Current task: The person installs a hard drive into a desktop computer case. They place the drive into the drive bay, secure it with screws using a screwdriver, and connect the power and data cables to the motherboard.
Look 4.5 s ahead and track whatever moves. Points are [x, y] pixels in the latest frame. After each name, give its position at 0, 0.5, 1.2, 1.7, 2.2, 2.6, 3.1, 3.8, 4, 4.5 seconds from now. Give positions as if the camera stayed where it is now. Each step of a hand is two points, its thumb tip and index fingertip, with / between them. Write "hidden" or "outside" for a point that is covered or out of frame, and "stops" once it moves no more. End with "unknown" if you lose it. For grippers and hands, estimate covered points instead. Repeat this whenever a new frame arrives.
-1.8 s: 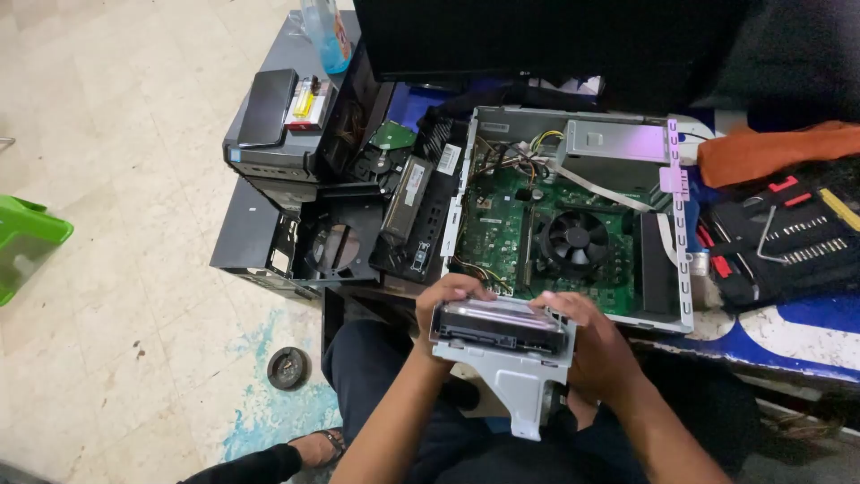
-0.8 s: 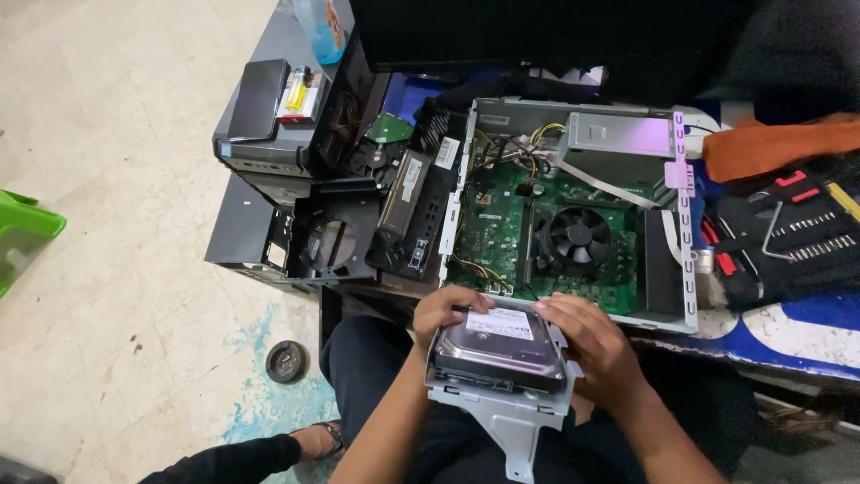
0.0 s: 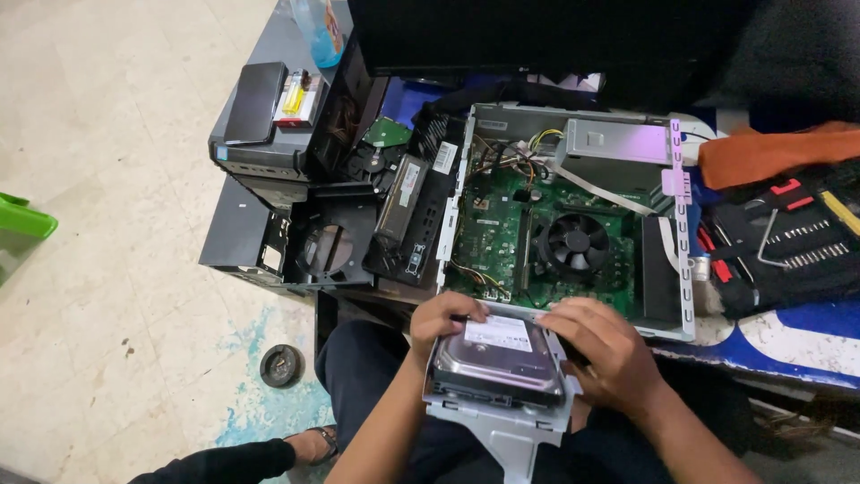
hard drive in metal caddy: [499, 374] [497, 384] [519, 311] [514, 380] [517, 236] [513, 231] [514, 240] [504, 297] [500, 280] [487, 334]
left hand: [479, 345]/[460, 325] [458, 345]/[479, 331] [471, 300]/[476, 280] [482, 347]/[467, 331] [489, 225]/[478, 227] [490, 213]/[482, 216] [487, 228]/[479, 222] [479, 315]/[454, 267] [473, 297]/[458, 249] [472, 329]/[487, 297]
right hand: [546, 355]/[543, 320] [538, 358]/[552, 322] [556, 341]/[534, 314] [535, 377]/[543, 328] [548, 277]/[536, 251] [545, 271]/[536, 252] [546, 279]/[537, 254] [542, 333]/[537, 293] [545, 326]/[537, 297] [538, 348]/[535, 314]

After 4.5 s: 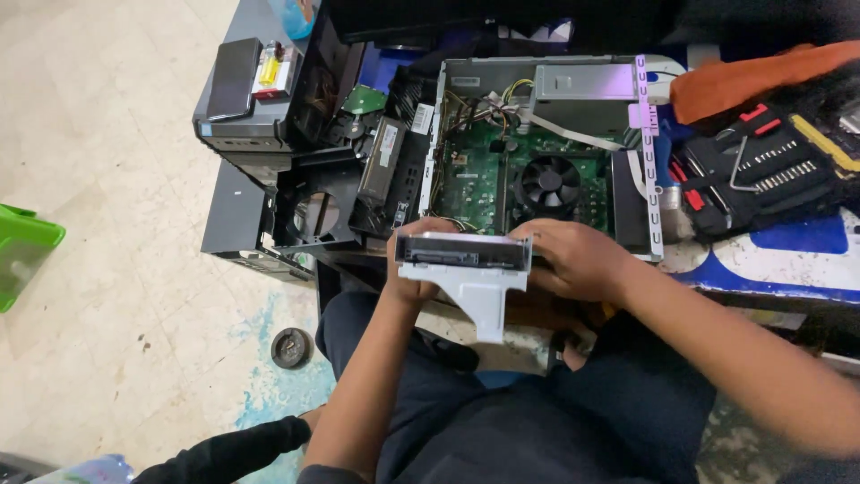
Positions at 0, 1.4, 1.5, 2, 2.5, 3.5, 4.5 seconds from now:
hard drive in metal caddy: [465, 266] [483, 286] [484, 284] [498, 300] [487, 189] [477, 120] [497, 167]
left hand: [448, 258]/[462, 231] [463, 267]/[448, 254] [465, 268]/[449, 255] [469, 264]/[457, 259] [450, 204]/[462, 198] [480, 182]/[448, 169] [457, 177]/[464, 154]
right hand: [515, 277]/[510, 246] [509, 286]/[504, 254] [510, 284]/[504, 251] [533, 291]/[510, 258] [545, 200]/[516, 186] [530, 199]/[547, 112] [512, 134]/[513, 139]

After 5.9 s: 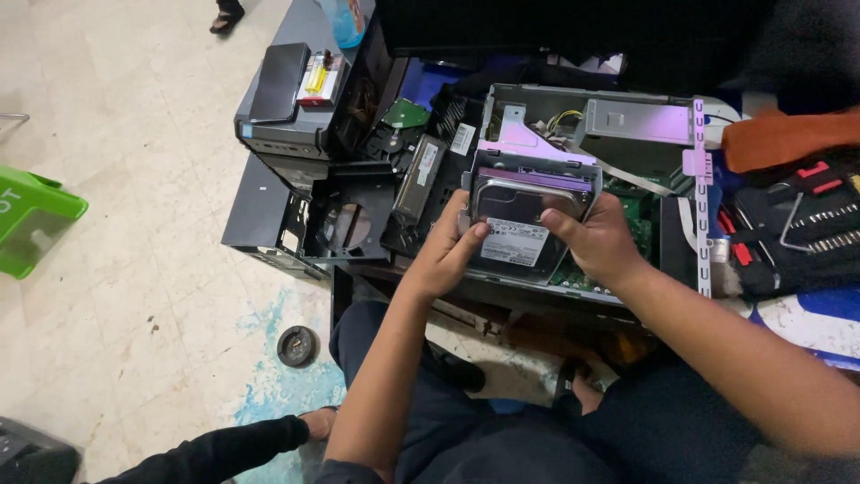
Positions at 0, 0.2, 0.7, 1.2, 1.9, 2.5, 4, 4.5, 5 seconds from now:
hard drive in metal caddy: [528, 215] [527, 214] [521, 238] [517, 209] [515, 216] [515, 219] [511, 230] stops
left hand: [487, 223]/[498, 207] [488, 225]/[500, 201] [495, 261]/[494, 233] [479, 192]/[469, 198] [484, 190]/[461, 171] [479, 198]/[471, 190] unknown
right hand: [541, 209]/[535, 202] [537, 216]/[536, 210] [515, 290]/[525, 250] [546, 189]/[553, 158] [534, 166]/[529, 162] [543, 155]/[530, 161] [542, 154]/[495, 152] [548, 168]/[495, 150] [553, 169]/[494, 152]

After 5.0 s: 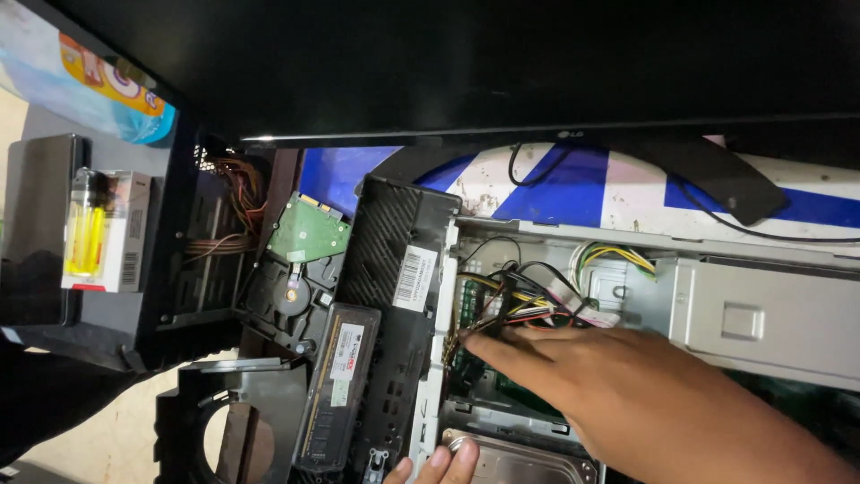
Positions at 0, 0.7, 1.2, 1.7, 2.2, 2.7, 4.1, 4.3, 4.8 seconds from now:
right hand: [587, 388]/[470, 335] [540, 421]/[563, 447] [540, 426]/[560, 441] outside outside outside outside outside outside

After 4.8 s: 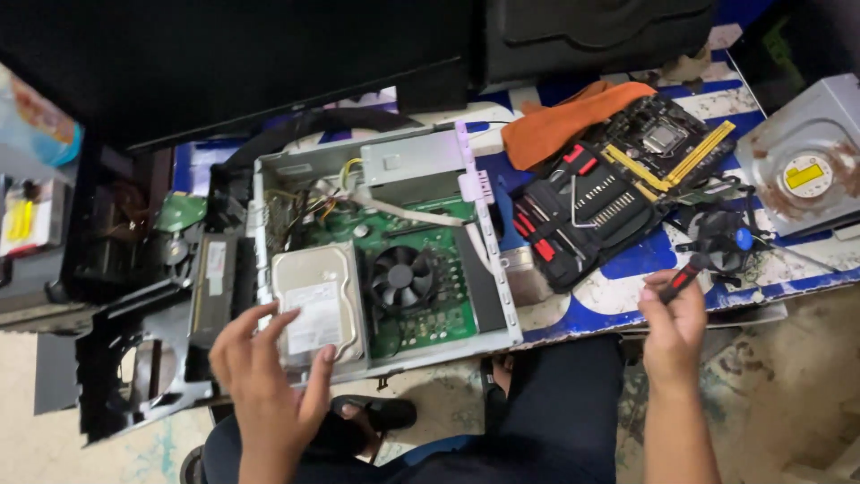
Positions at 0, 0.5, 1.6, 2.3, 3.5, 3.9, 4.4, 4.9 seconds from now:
red and black screwdriver: [681, 280] [670, 277] [656, 272] [679, 305] [561, 264] [619, 225] [535, 272] [535, 281]
blue-handled paintbrush: [515, 249] [515, 249] [612, 204] [628, 230] [609, 169] stops
black tool kit case: [585, 212] [585, 212] [585, 212] [585, 212] [586, 201] [595, 192] [581, 200] [581, 200]
left hand: [324, 344]/[296, 317] [344, 326]/[294, 289] [351, 323]/[306, 291] [345, 319]/[298, 287] [356, 318]/[314, 289] stops
right hand: [648, 293]/[652, 283] [641, 269]/[633, 263] [639, 262]/[639, 261] [671, 293]/[667, 290] [560, 264]/[567, 243] [589, 228]/[615, 217] [555, 260]/[529, 249] [530, 232]/[532, 241]

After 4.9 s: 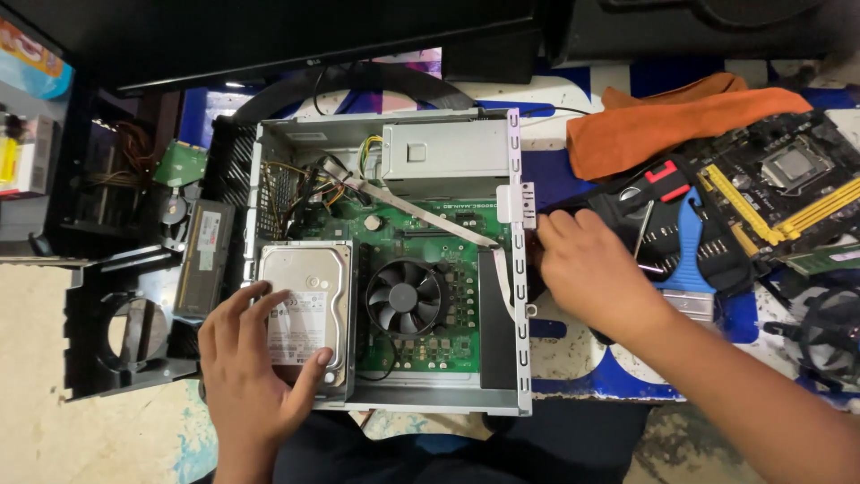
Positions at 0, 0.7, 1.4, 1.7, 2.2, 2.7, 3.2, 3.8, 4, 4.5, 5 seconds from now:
red and black screwdriver: [557, 323] [554, 340] [679, 382] [856, 428] outside [716, 350] [429, 330] [224, 247] [230, 249] [245, 255] [251, 256]
blue-handled paintbrush: [688, 272] [688, 272] [685, 286] [792, 298] outside [623, 269] stops
small screw: hidden hidden hidden hidden hidden hidden [314, 347] [252, 298] [277, 301] [278, 292] [288, 291]
left hand: [324, 347]/[284, 298] [324, 348]/[284, 300] [317, 347]/[277, 299] [319, 345]/[277, 300] [316, 345]/[274, 300] [326, 346]/[270, 295] [238, 390]/[236, 380] [245, 308]/[247, 302] [271, 312]/[271, 310] [273, 302]/[271, 304] [278, 296]/[278, 298]
right hand: [565, 262]/[565, 271] [579, 310]/[569, 319] [678, 361]/[674, 350] [810, 369]/[798, 361] [859, 396]/[846, 385] [693, 322]/[692, 313] [374, 345]/[370, 340] [223, 270]/[222, 257] [220, 272]/[228, 247] [231, 273]/[242, 252] [227, 277]/[249, 255]

